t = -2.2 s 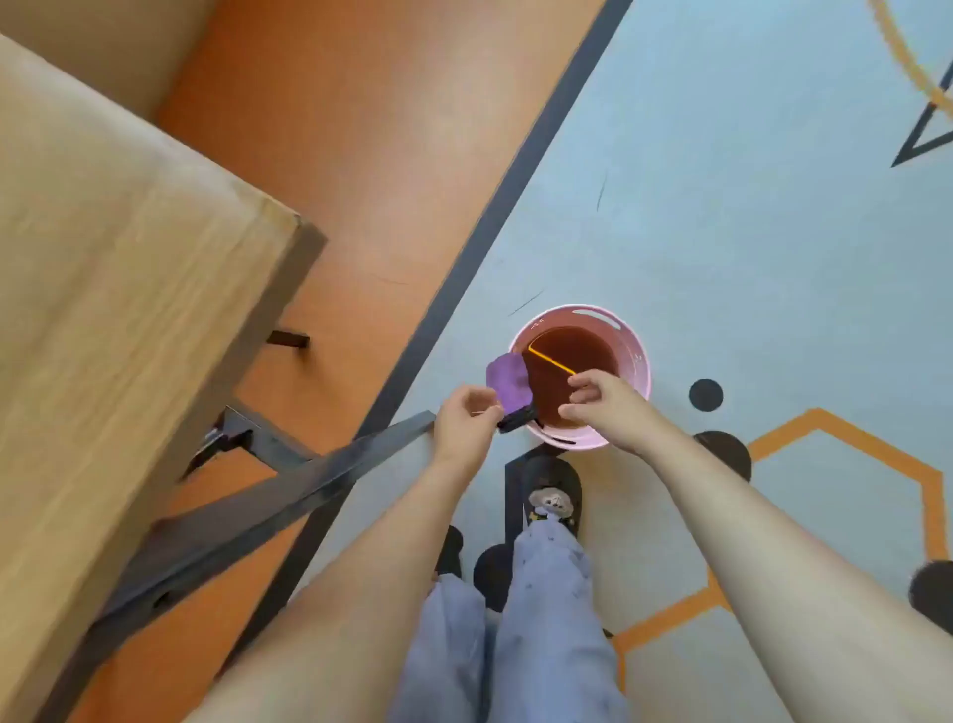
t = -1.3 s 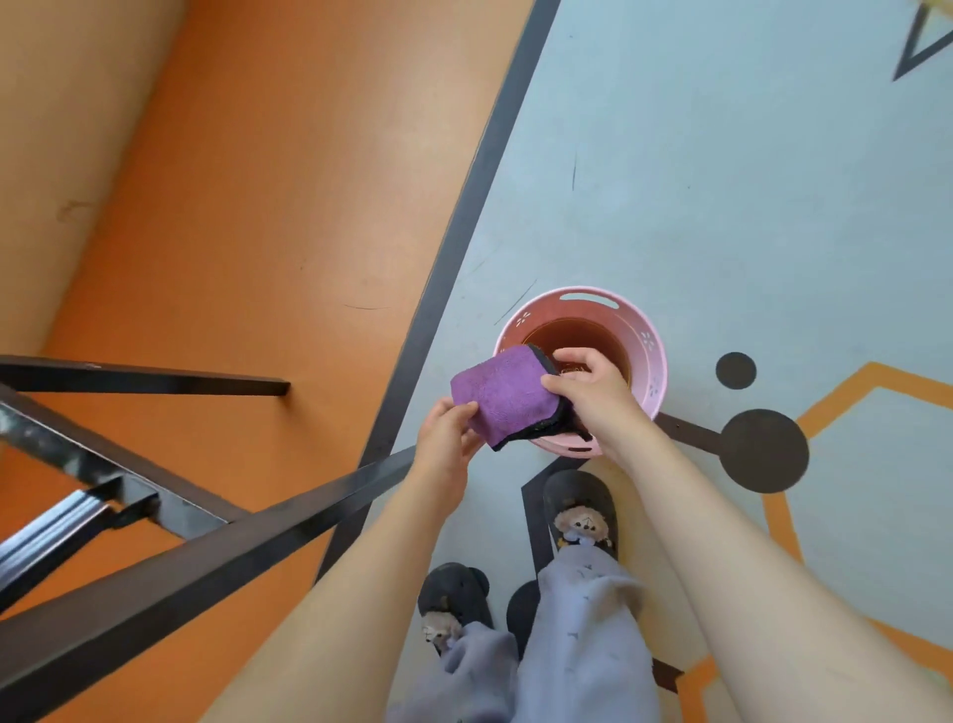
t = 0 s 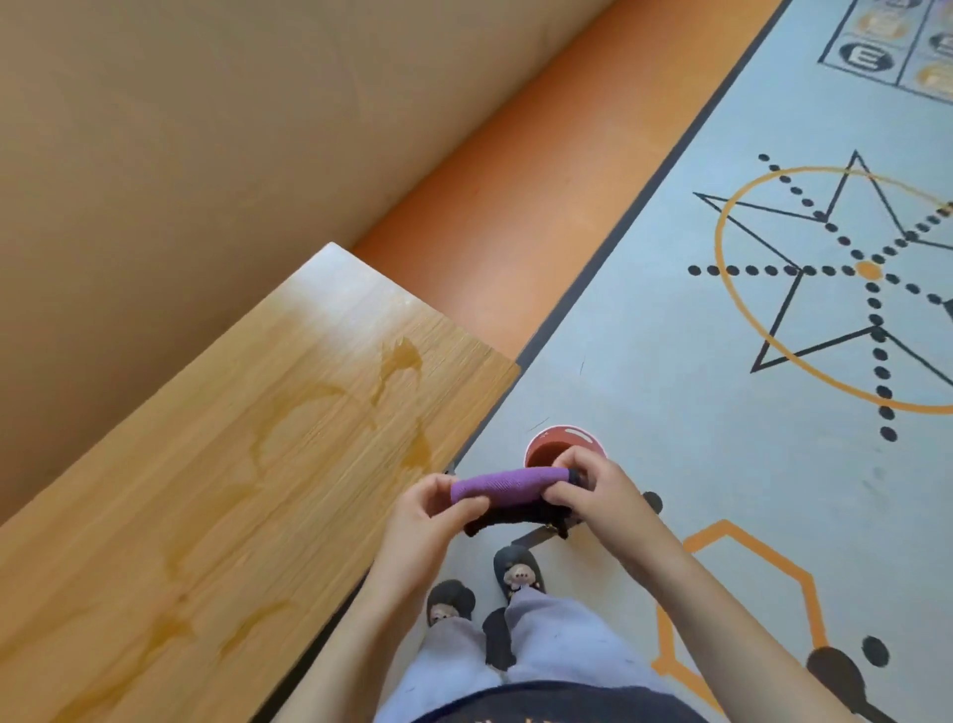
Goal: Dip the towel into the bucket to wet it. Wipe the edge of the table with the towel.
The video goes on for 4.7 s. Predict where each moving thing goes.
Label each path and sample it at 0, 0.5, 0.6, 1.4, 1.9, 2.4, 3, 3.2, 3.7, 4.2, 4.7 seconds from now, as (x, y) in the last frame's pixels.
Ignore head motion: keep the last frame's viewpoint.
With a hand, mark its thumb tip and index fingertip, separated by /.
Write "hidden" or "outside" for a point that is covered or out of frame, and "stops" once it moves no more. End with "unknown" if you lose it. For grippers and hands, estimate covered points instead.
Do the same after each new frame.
purple towel with black trim: (512, 495) (458, 484) (442, 488) outside outside outside outside outside outside outside outside
left hand: (482, 503)/(478, 498) (451, 489)/(429, 501) (438, 484)/(421, 497) outside outside outside outside outside outside outside outside
right hand: (542, 491)/(550, 487) (463, 480)/(488, 466) (442, 488)/(462, 476) (328, 592)/(311, 612) outside outside outside outside outside outside outside

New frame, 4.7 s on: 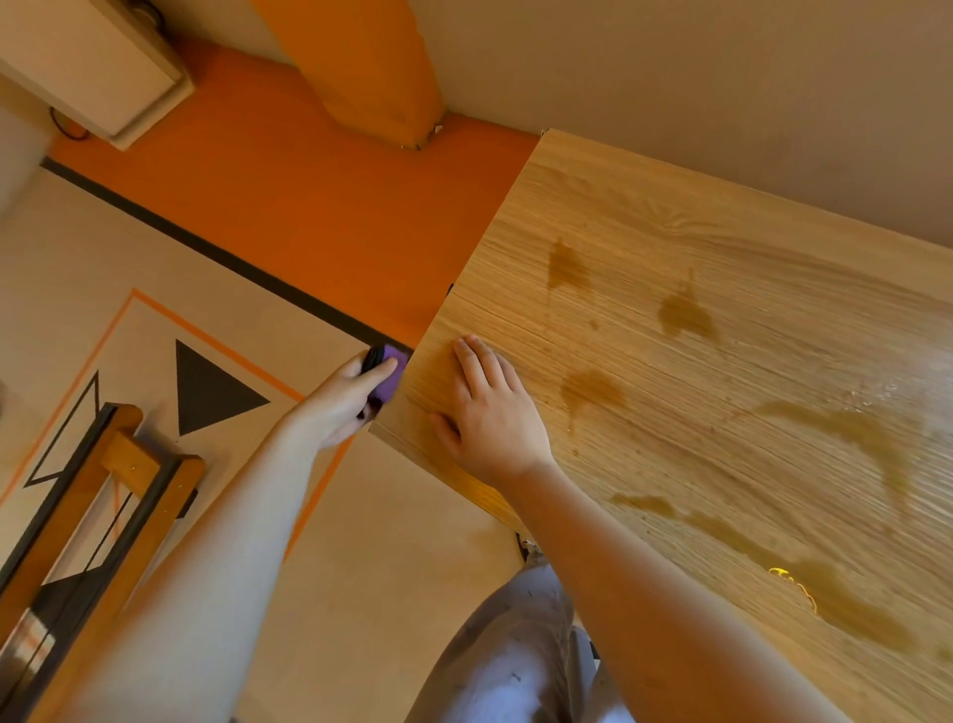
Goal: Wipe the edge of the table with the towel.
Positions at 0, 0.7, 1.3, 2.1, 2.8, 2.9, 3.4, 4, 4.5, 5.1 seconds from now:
purple towel with black trim: (384, 373) (405, 338) (450, 269) (443, 274) (471, 226) (485, 205) (505, 168) (508, 129) (603, 121) (605, 98)
left hand: (396, 365)/(401, 357) (419, 326)/(418, 317) (461, 255)/(457, 254) (457, 265)/(460, 261) (484, 221)/(486, 216) (497, 200)/(496, 193) (518, 164)/(515, 155) (515, 118)/(508, 111) (621, 120)/(593, 96) (504, 205)/(497, 217)
right hand: (441, 414)/(464, 359) (444, 414)/(466, 358) (451, 415)/(466, 354) (638, 181)/(676, 150) (636, 184)/(672, 158) (638, 181)/(675, 154) (636, 184)/(673, 156) (634, 184)/(672, 157) (650, 154)/(662, 132) (612, 94)/(624, 75)

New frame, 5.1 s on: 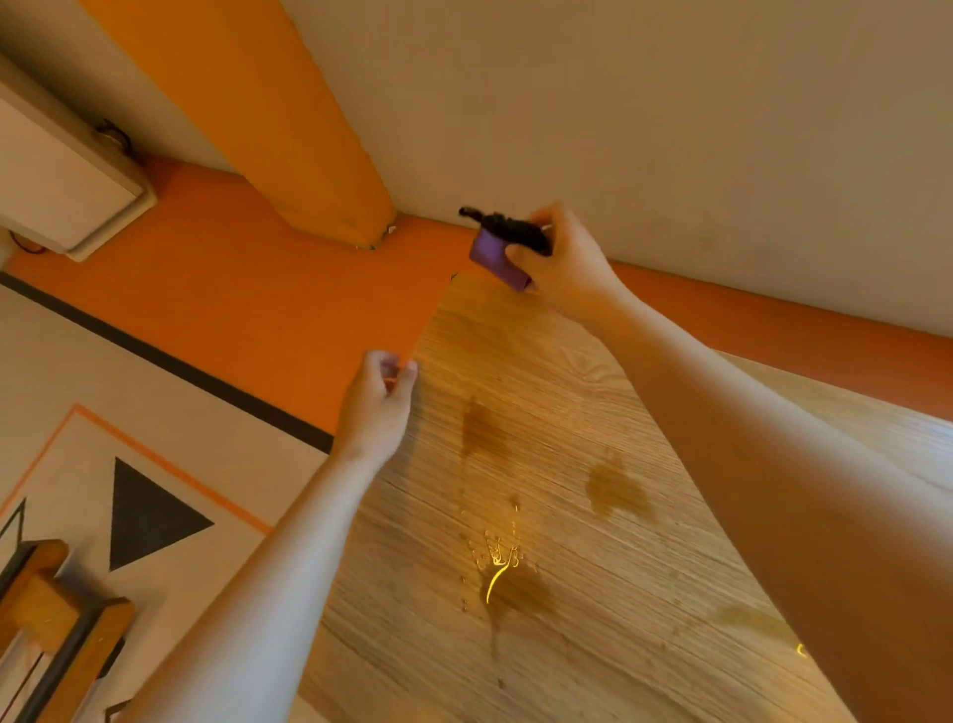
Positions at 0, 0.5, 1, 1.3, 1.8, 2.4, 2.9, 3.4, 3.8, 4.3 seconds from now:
purple towel with black trim: (505, 249) (498, 262) (531, 273) (468, 260) (612, 295) (708, 323) (719, 328) (776, 348) (911, 386) outside
left hand: (411, 358)/(409, 365) (415, 360)/(415, 401) (413, 361)/(415, 400) (413, 361)/(419, 396) (414, 359)/(414, 399) (415, 356)/(415, 399) (417, 356)/(414, 396) (416, 357)/(410, 399) (578, 345)/(551, 305) outside/(909, 432)
right hand: (510, 247)/(523, 225) (491, 265)/(492, 248) (522, 276)/(515, 261) (468, 260)/(461, 240) (602, 304)/(592, 293) (700, 335)/(689, 320) (710, 335)/(702, 313) (757, 353)/(753, 331) (891, 397)/(894, 382) outside

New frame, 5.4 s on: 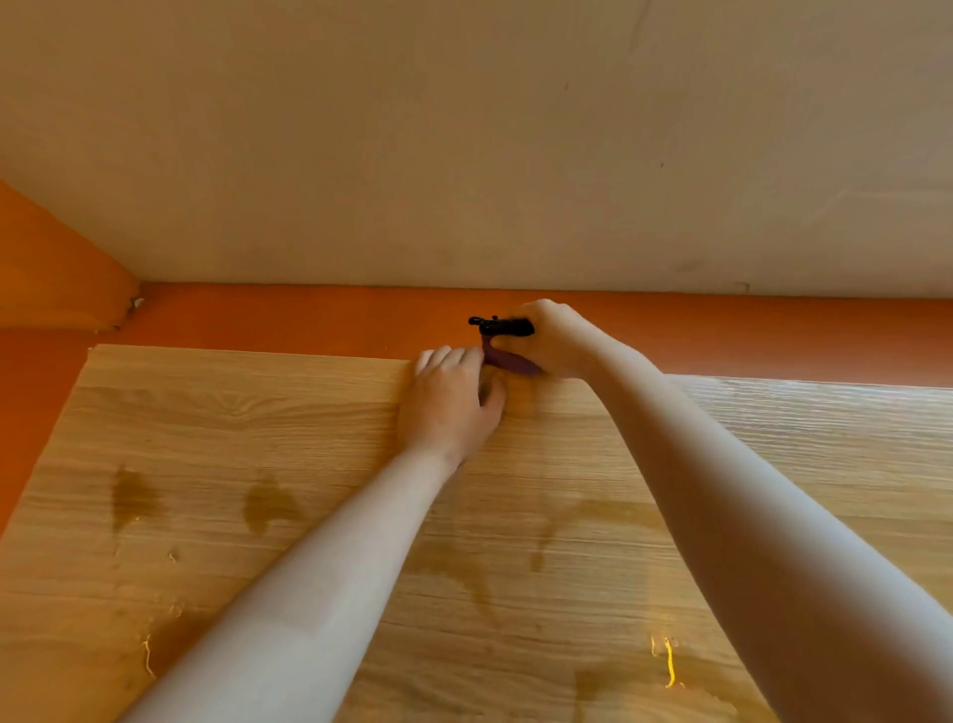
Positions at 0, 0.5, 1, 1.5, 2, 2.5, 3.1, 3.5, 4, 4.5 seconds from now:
purple towel with black trim: (508, 343) (644, 352) (782, 360) (875, 360) (838, 359) (843, 356) (900, 346) (841, 357) (870, 357) outside
left hand: (495, 370)/(484, 377) (500, 368)/(488, 377) (720, 376)/(709, 376) (804, 382)/(756, 381) (800, 383)/(751, 379) (801, 383)/(747, 384) (798, 382)/(744, 385) (798, 382)/(744, 388) (801, 382)/(741, 388) (831, 381)/(780, 348)
right hand: (492, 340)/(502, 346) (631, 349)/(630, 352) (770, 357)/(775, 367) (860, 356)/(858, 362) (820, 355)/(847, 364) (828, 359)/(839, 365) (893, 348)/(876, 343) (813, 353)/(824, 366) (839, 358)/(839, 366) outside

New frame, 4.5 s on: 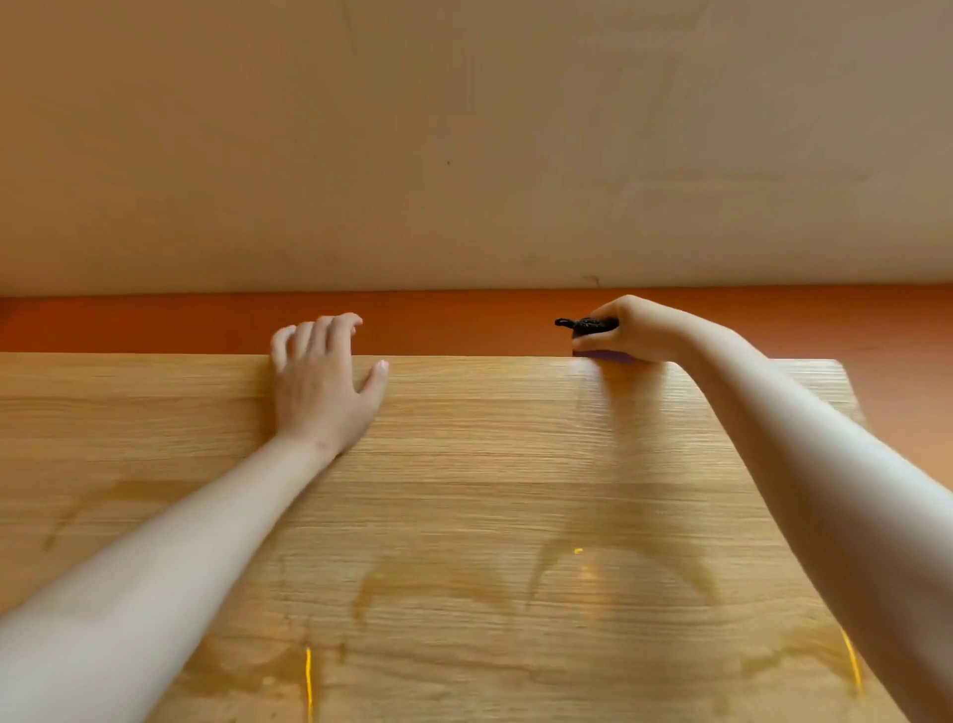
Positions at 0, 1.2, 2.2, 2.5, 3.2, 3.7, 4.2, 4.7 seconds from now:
purple towel with black trim: (597, 337) (669, 336) (917, 480) (879, 402) (947, 542) outside outside outside
left hand: (384, 356)/(359, 327) (617, 364)/(588, 363) (615, 363)/(589, 359) (616, 360)/(590, 356) (617, 360)/(588, 353) (622, 361)/(594, 351) (858, 555)/(841, 524) (861, 547)/(839, 513)
right hand: (568, 343)/(577, 349) (643, 340)/(648, 348) (903, 454)/(889, 455) (869, 377)/(861, 381) (927, 510)/(920, 520) outside outside outside

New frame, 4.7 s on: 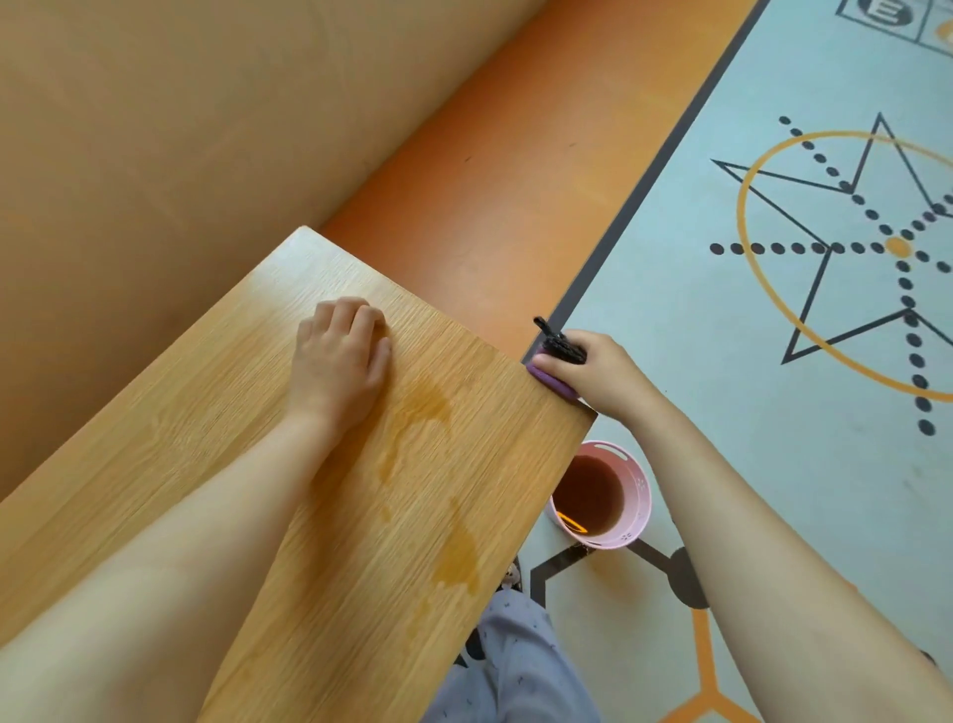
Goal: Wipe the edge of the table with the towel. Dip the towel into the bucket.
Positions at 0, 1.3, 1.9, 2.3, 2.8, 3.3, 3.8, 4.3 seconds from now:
purple towel with black trim: (555, 367) (593, 475) (567, 521) (591, 482) (510, 620) (511, 620) (551, 548) outside
left hand: (384, 338)/(374, 325) (383, 338)/(371, 326) (378, 337)/(371, 324) (353, 520)/(359, 492) (384, 655)/(381, 605) (387, 652)/(380, 604) (388, 650)/(381, 604) (398, 648)/(386, 609)
right hand: (534, 357)/(544, 367) (586, 459)/(590, 453) (556, 503)/(563, 495) (584, 462)/(589, 463) (501, 601)/(509, 594) (504, 597)/(511, 588) (540, 531)/(547, 523) outside

